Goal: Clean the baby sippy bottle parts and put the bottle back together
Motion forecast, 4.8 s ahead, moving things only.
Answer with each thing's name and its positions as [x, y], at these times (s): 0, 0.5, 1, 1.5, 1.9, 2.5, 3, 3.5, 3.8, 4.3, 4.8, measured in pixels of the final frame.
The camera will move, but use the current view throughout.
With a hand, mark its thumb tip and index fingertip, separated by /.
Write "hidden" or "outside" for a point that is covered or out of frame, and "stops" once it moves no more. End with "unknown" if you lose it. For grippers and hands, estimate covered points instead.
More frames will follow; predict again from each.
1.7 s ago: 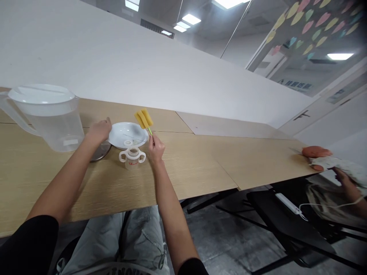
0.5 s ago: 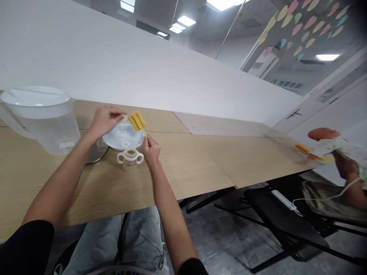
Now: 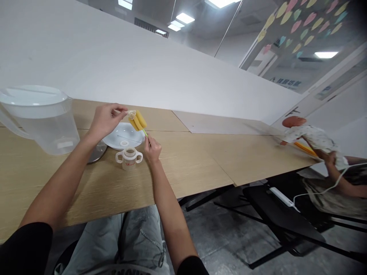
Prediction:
yellow sponge bottle brush: [139, 123] [134, 126] [140, 124] [140, 123] [140, 123] [141, 122] [138, 125] [136, 131] [136, 126] [141, 123] [135, 123]
clear silicone nipple: [131, 115] [122, 117] [92, 148] [97, 153] stops
white screw collar ring: [124, 143] [124, 143] [124, 143] [124, 143] [124, 133] [125, 115] [135, 116] [133, 125] [131, 120] [125, 111] [123, 119]
left hand: [126, 112]/[127, 111] [120, 109]/[116, 116] [93, 148]/[95, 145] [112, 138]/[111, 138] [124, 146]/[123, 147] [124, 114]/[122, 114] [135, 120]/[135, 112] [137, 130]/[134, 120] [133, 125]/[132, 108] [125, 120]/[127, 99] [124, 124]/[126, 101]

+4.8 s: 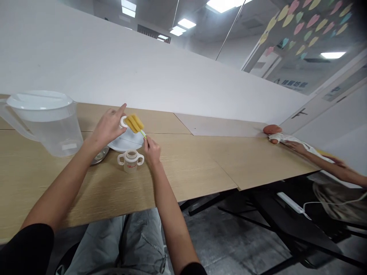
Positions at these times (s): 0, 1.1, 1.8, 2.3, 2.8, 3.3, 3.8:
yellow sponge bottle brush: [136, 125] [141, 124] [142, 124] [141, 125] [143, 123] [148, 122] [130, 126]
sippy bottle with two white handles: [131, 161] [131, 161] [131, 161] [130, 160] [134, 147] [126, 118] [110, 118]
white screw collar ring: [124, 121] [106, 127] [97, 156] stops
left hand: [126, 127]/[128, 105] [106, 133]/[109, 123] [102, 155]/[97, 147] [129, 161]/[130, 148] [137, 154]/[136, 142] [136, 123]/[128, 112] [119, 120]/[116, 111]

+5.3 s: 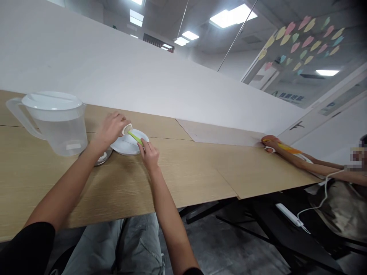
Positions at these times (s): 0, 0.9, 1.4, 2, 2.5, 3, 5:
yellow sponge bottle brush: [129, 132] [132, 128] [151, 128] [153, 133] [147, 143] [147, 146] [146, 140]
sippy bottle with two white handles: [122, 127] [118, 124] [119, 123] [136, 131] [139, 159] [136, 162] [133, 160]
left hand: [122, 130]/[128, 126] [120, 125]/[124, 121] [122, 125]/[127, 127] [139, 130]/[134, 107] [144, 163]/[149, 146] [139, 166]/[146, 152] unknown
right hand: [139, 143]/[139, 141] [158, 140]/[154, 149] [171, 147]/[165, 149] [170, 146]/[162, 147] [155, 147]/[152, 152] [149, 150]/[148, 156] [156, 151]/[152, 145]

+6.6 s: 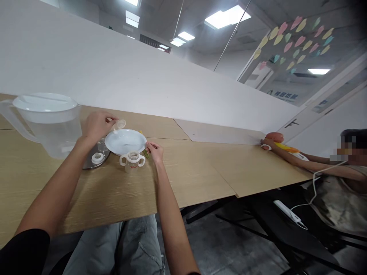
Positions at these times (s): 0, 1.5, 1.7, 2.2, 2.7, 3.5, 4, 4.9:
weighted straw with clear disc: [119, 124] [124, 129] [125, 127] [123, 130] [126, 133] [129, 133] [132, 135] [141, 140]
left hand: [115, 121]/[117, 120] [123, 130]/[126, 128] [124, 130]/[127, 128] [125, 129]/[126, 128] [127, 130]/[131, 132] [129, 130]/[135, 132] [132, 130]/[137, 133] [141, 136]/[144, 140]
right hand: [146, 141]/[146, 144] [129, 163]/[128, 163] [129, 161]/[128, 162] [132, 164]/[130, 162] [134, 159]/[129, 154] [135, 158]/[129, 152] [138, 156]/[133, 148] [138, 149]/[136, 140]

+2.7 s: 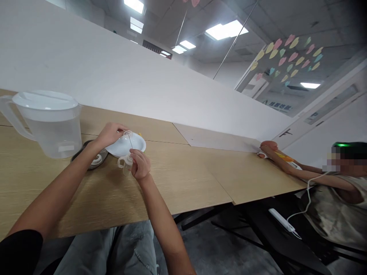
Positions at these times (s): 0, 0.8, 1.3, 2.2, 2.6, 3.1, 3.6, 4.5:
weighted straw with clear disc: [126, 134] [130, 135] [132, 137] [140, 142] [143, 144] [141, 141] [142, 141] [137, 138]
thin wire straw brush: [131, 143] [133, 143] [135, 143] [140, 145] hidden hidden hidden [142, 144]
left hand: [127, 132]/[131, 134] [129, 132]/[135, 135] [132, 132]/[137, 135] [141, 138]/[144, 143] [142, 139]/[143, 142] [140, 141]/[141, 144] [140, 140]/[141, 142] [133, 136]/[136, 136]
right hand: [133, 162]/[128, 156] [134, 161]/[128, 154] [137, 158]/[132, 150] [137, 151]/[136, 143] [144, 149]/[147, 142] [143, 148]/[147, 140] [143, 146]/[142, 144] [145, 149]/[143, 151]

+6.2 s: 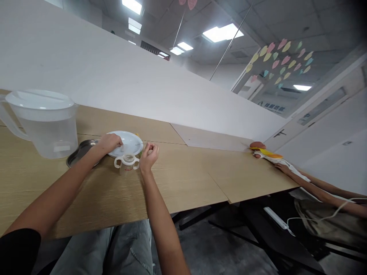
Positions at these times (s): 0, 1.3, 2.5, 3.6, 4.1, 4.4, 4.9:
white screw collar ring: hidden hidden hidden hidden [92, 159] [92, 158] [139, 145]
weighted straw with clear disc: [123, 145] [142, 140] [141, 139] [130, 156] stops
thin wire straw brush: [138, 144] hidden hidden hidden [125, 145] [125, 145] hidden
left hand: [122, 147]/[121, 149] [139, 143]/[139, 147] [138, 141]/[136, 145] [129, 154]/[127, 159] [100, 158]/[93, 151] [96, 156]/[92, 150] [136, 141]/[139, 142]
right hand: [149, 143]/[147, 146] [146, 147]/[141, 149] [146, 148]/[141, 149] [146, 148]/[142, 149] [146, 148]/[141, 149] [146, 148]/[142, 149] [143, 151]/[148, 140]

